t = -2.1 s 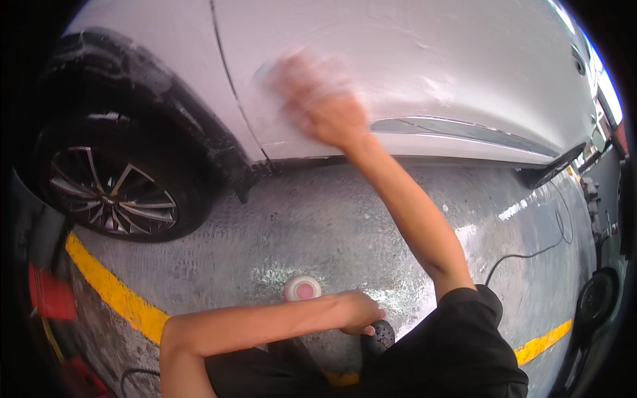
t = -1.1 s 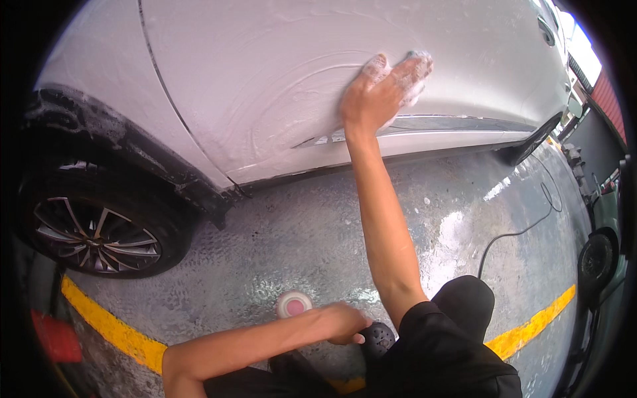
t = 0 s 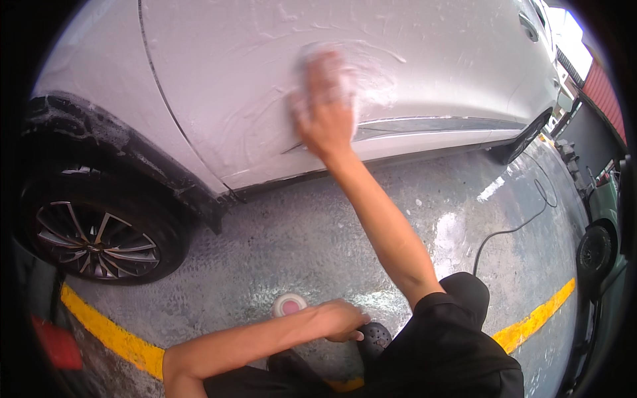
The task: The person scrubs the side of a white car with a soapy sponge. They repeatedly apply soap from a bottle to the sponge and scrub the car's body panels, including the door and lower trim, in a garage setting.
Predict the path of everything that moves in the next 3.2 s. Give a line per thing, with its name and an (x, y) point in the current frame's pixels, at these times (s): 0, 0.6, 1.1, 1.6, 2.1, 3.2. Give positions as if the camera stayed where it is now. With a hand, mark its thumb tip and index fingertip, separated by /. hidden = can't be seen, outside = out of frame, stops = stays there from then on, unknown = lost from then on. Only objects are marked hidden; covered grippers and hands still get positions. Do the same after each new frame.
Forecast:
small blue soapy sponge: (322, 62) (363, 42) (390, 45) (240, 55) (243, 44) outside
right hand: (290, 95)/(309, 53) (319, 61)/(364, 34) (333, 47)/(375, 26) (254, 78)/(263, 30) (240, 89)/(237, 42) (235, 64)/(230, 21)

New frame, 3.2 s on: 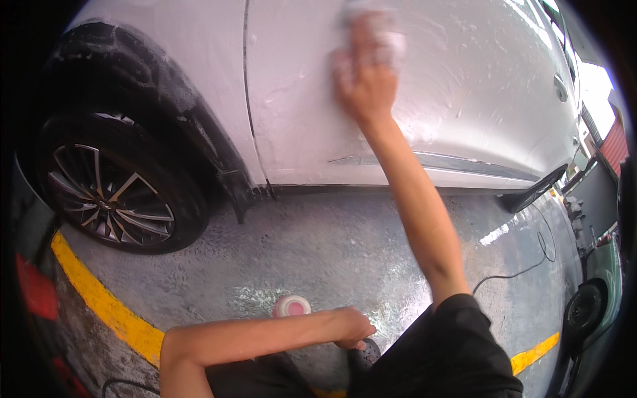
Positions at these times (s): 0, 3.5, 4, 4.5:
small blue soapy sponge: (368, 20) (310, 12) (324, 17) outside
right hand: (310, 69)/(317, 28) (322, 37)/outside (324, 40)/outside outside

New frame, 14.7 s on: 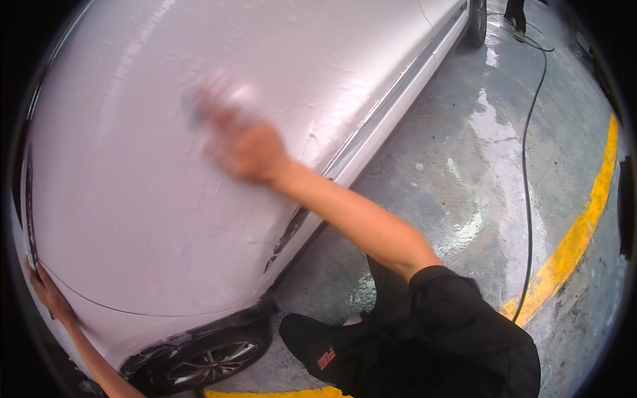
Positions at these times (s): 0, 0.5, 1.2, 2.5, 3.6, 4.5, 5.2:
small blue soapy sponge: (211, 101) (127, 186) (233, 50) outside (98, 144) outside outside
right hand: (207, 143)/(209, 88) (175, 139)/(168, 90) (218, 94)/(224, 44) (289, 9)/outside (120, 148)/(102, 122) (130, 4)/outside outside

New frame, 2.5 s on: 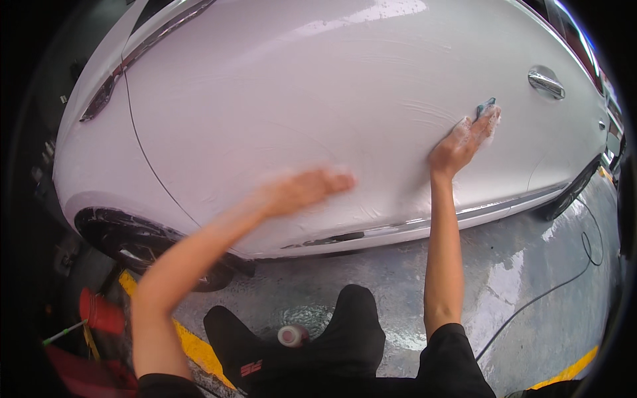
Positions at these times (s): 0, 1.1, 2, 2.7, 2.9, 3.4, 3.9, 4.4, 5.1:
small blue soapy sponge: (486, 111) (273, 62) outside (516, 100) (510, 113) (495, 124) (463, 203) (328, 281) (331, 295)
left hand: (322, 196)/(348, 176) (188, 118)/(177, 74) (189, 115)/(175, 72) (402, 153)/(432, 144) (370, 110)/(400, 95) (325, 229)/(356, 221) (384, 168)/(407, 145) (297, 317)/(298, 300) (274, 341)/(287, 339)
right hand: (464, 118)/(489, 105) (288, 86)/(292, 51) outside (493, 108)/(515, 96) (489, 122)/(511, 109) (483, 137)/(496, 122) (460, 205)/(469, 197) (327, 285)/(325, 281) (334, 286)/(329, 284)

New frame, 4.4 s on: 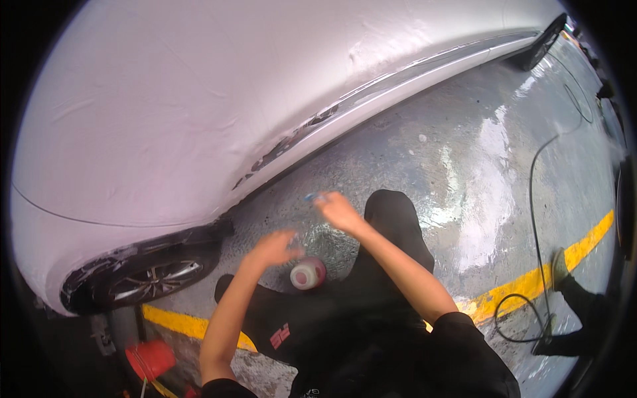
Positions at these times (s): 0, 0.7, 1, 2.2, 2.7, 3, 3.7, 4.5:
small blue soapy sponge: (315, 198) (328, 210) (348, 228) (345, 214) (297, 146) (309, 135) (369, 89) (330, 98)
plastic bottle of pink soap: (308, 274) (307, 274) (310, 263) (311, 247) (294, 257) (293, 258) (308, 247) (321, 259)
left hand: (301, 254)/(295, 234) (295, 289)/(306, 280) (301, 273)/(308, 269) (332, 236)/(324, 233) (291, 246)/(291, 243) (292, 259)/(291, 255) (306, 252)/(307, 247) (305, 275)/(303, 267)
right hand: (315, 203)/(312, 199) (326, 199)/(320, 200) (344, 215)/(342, 214) (353, 195)/(343, 196) (282, 143)/(310, 121) (296, 132)/(327, 113) (346, 92)/(379, 82) (312, 105)/(331, 76)

